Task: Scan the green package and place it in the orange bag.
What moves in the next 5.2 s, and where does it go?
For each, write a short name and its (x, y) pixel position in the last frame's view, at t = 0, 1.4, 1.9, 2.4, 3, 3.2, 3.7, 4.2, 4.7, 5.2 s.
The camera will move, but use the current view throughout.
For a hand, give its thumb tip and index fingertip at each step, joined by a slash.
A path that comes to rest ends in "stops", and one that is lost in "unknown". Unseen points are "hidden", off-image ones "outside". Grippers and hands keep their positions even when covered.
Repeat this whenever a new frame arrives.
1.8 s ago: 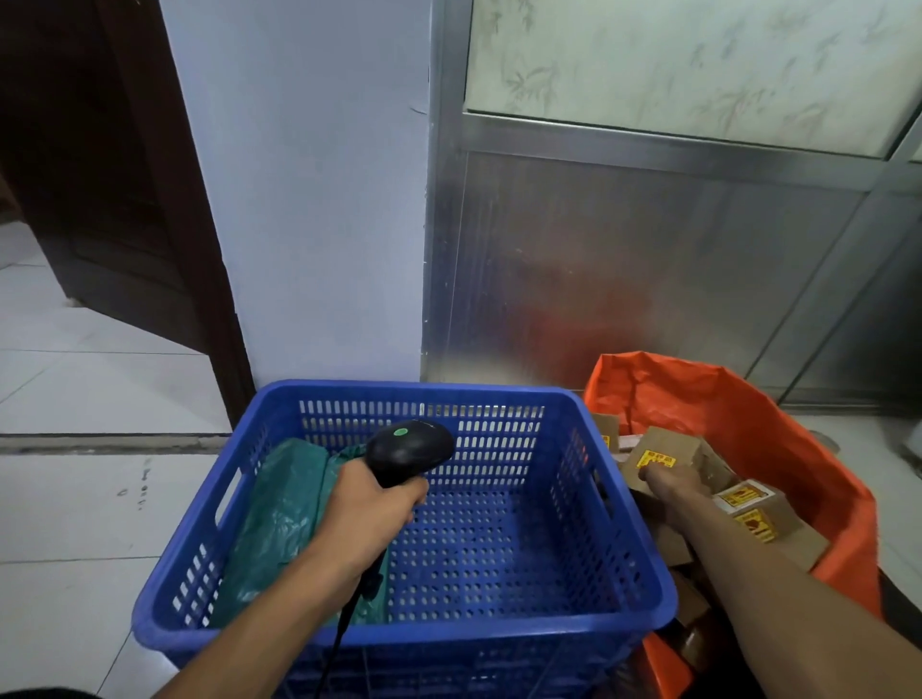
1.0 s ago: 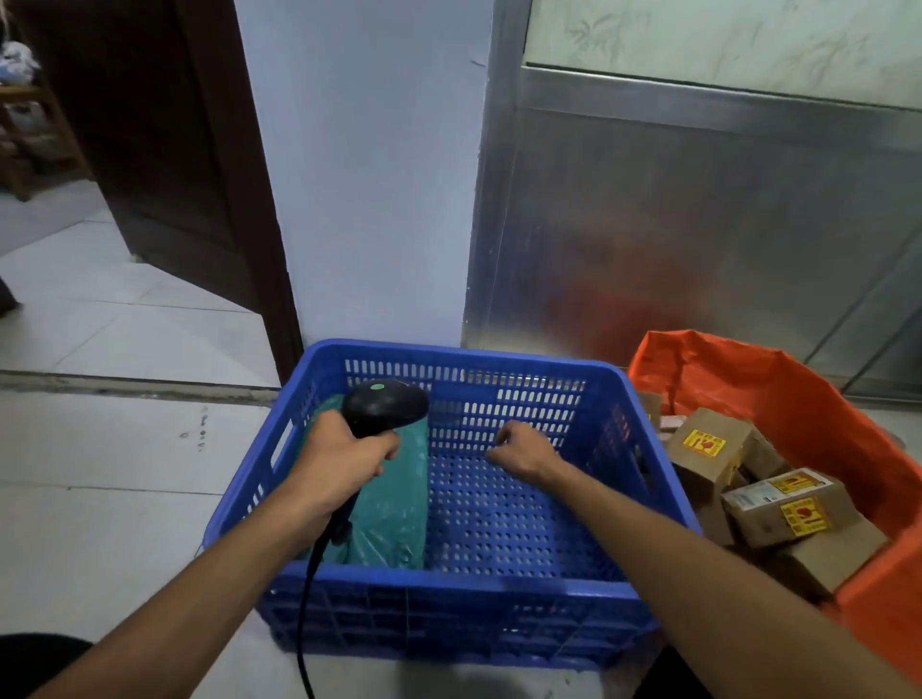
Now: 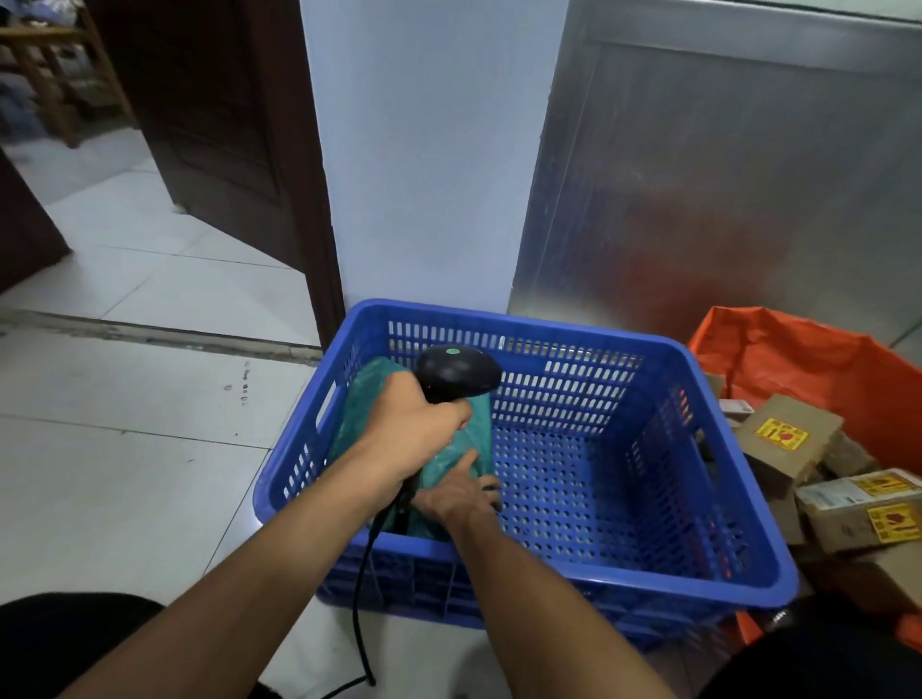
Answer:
black handheld barcode scanner: (454, 375) (483, 378) (507, 434) (500, 451) (499, 454) (496, 468) (488, 449) (501, 451) (494, 447) (493, 448)
left hand: (460, 412)/(459, 412) (496, 418)/(503, 419) (516, 474)/(513, 464) (501, 487)/(473, 494) (500, 493)/(475, 494) (493, 506)/(470, 509) (489, 485)/(461, 496) (507, 499)/(500, 491) (502, 490)/(491, 492) (499, 493)/(489, 493)
right hand: (406, 496)/(478, 454) (698, 474)/(663, 455) (731, 501)/(705, 458) (715, 503)/(696, 457) (716, 499)/(688, 470) (715, 502)/(689, 471) (712, 509)/(695, 457) stops

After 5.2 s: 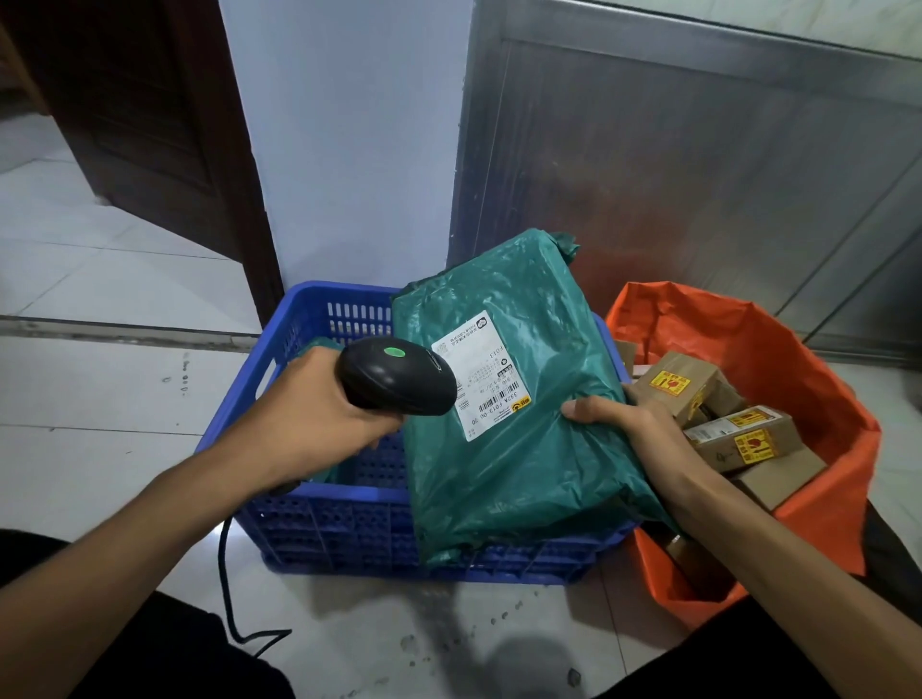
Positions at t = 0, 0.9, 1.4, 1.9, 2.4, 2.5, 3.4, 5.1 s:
black handheld barcode scanner: (395, 378) (383, 354) (395, 352) (416, 366) (424, 375) (427, 377) (430, 383) (326, 342)
green plastic mailer package with white label: (513, 401) (537, 411) (644, 346) (773, 367) (782, 393) (780, 393) (798, 405) (749, 397)
left hand: (402, 415)/(392, 413) (405, 385)/(403, 382) (415, 386)/(413, 377) (431, 403)/(424, 409) (439, 414)/(429, 421) (441, 414)/(438, 420) (443, 423)/(430, 437) (322, 366)/(309, 360)
right hand: (569, 416)/(571, 387) (583, 394)/(562, 395) (704, 331)/(673, 326) (806, 352)/(775, 367) (791, 375)/(753, 411) (795, 372)/(754, 417) (730, 407)/(761, 393) unknown

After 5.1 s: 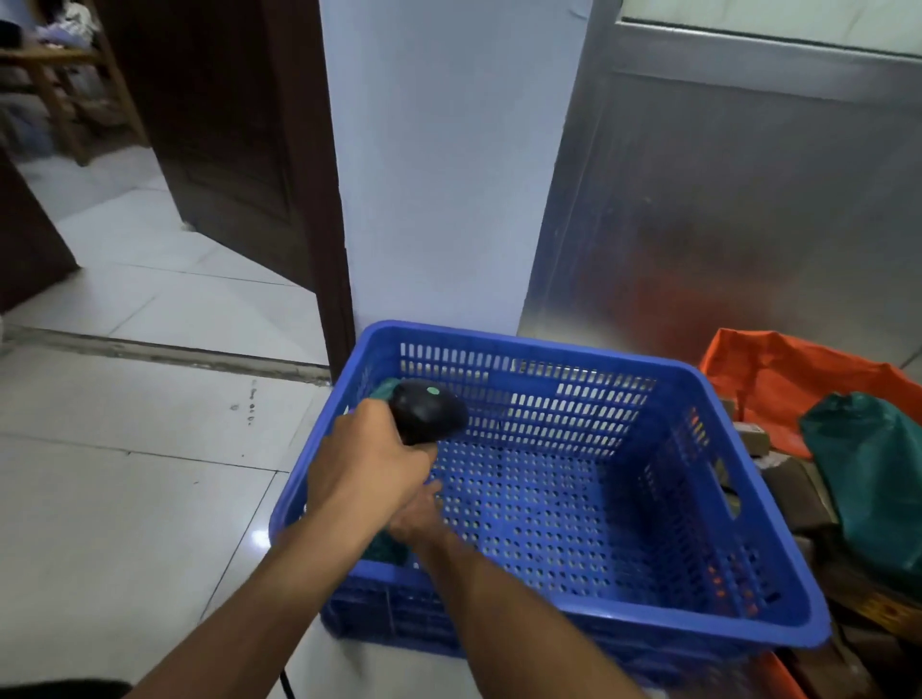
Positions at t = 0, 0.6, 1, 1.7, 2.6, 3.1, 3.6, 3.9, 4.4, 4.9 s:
black handheld barcode scanner: (425, 412) (436, 389) (415, 375) (435, 359) (523, 410) (512, 415) (505, 414) (490, 411) stops
green plastic mailer package with white label: hidden hidden (413, 483) (503, 431) (760, 409) (793, 449) (766, 455) (758, 457) stops
left hand: (421, 441)/(405, 431) (437, 414)/(420, 415) (419, 399)/(403, 403) (438, 385)/(421, 382) (543, 448)/(547, 446) (533, 448)/(534, 459) (527, 450)/(525, 457) (519, 442)/(516, 442) (528, 441)/(524, 447) (530, 441)/(524, 449)

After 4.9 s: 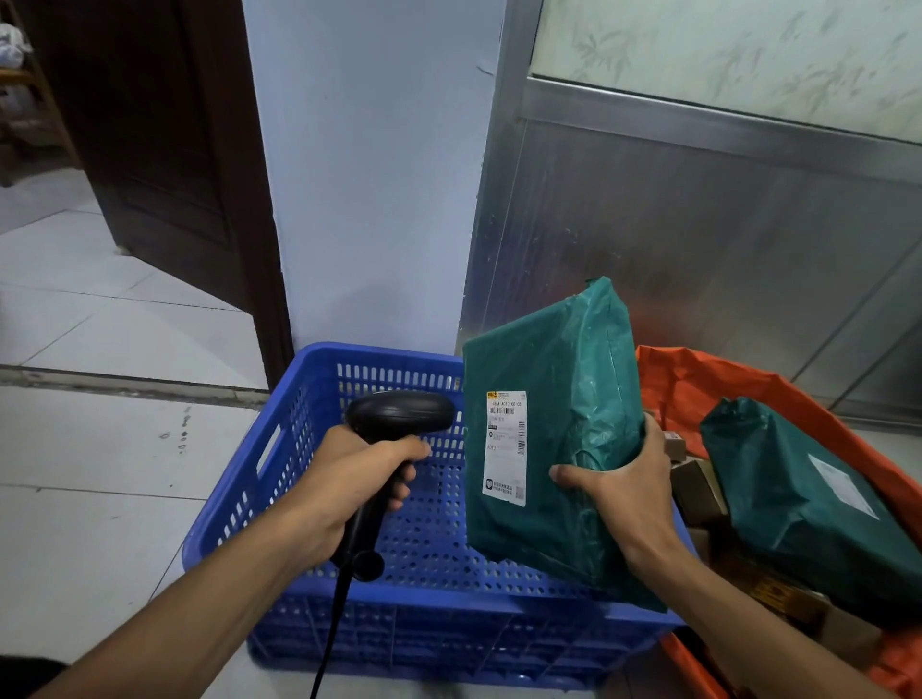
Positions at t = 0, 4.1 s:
black handheld barcode scanner: (395, 418) (421, 481)
green plastic mailer package with white label: (556, 440) (704, 405)
left hand: (430, 446)/(426, 454) (436, 528)/(432, 532)
right hand: (543, 472)/(623, 408) (681, 411)/(712, 399)

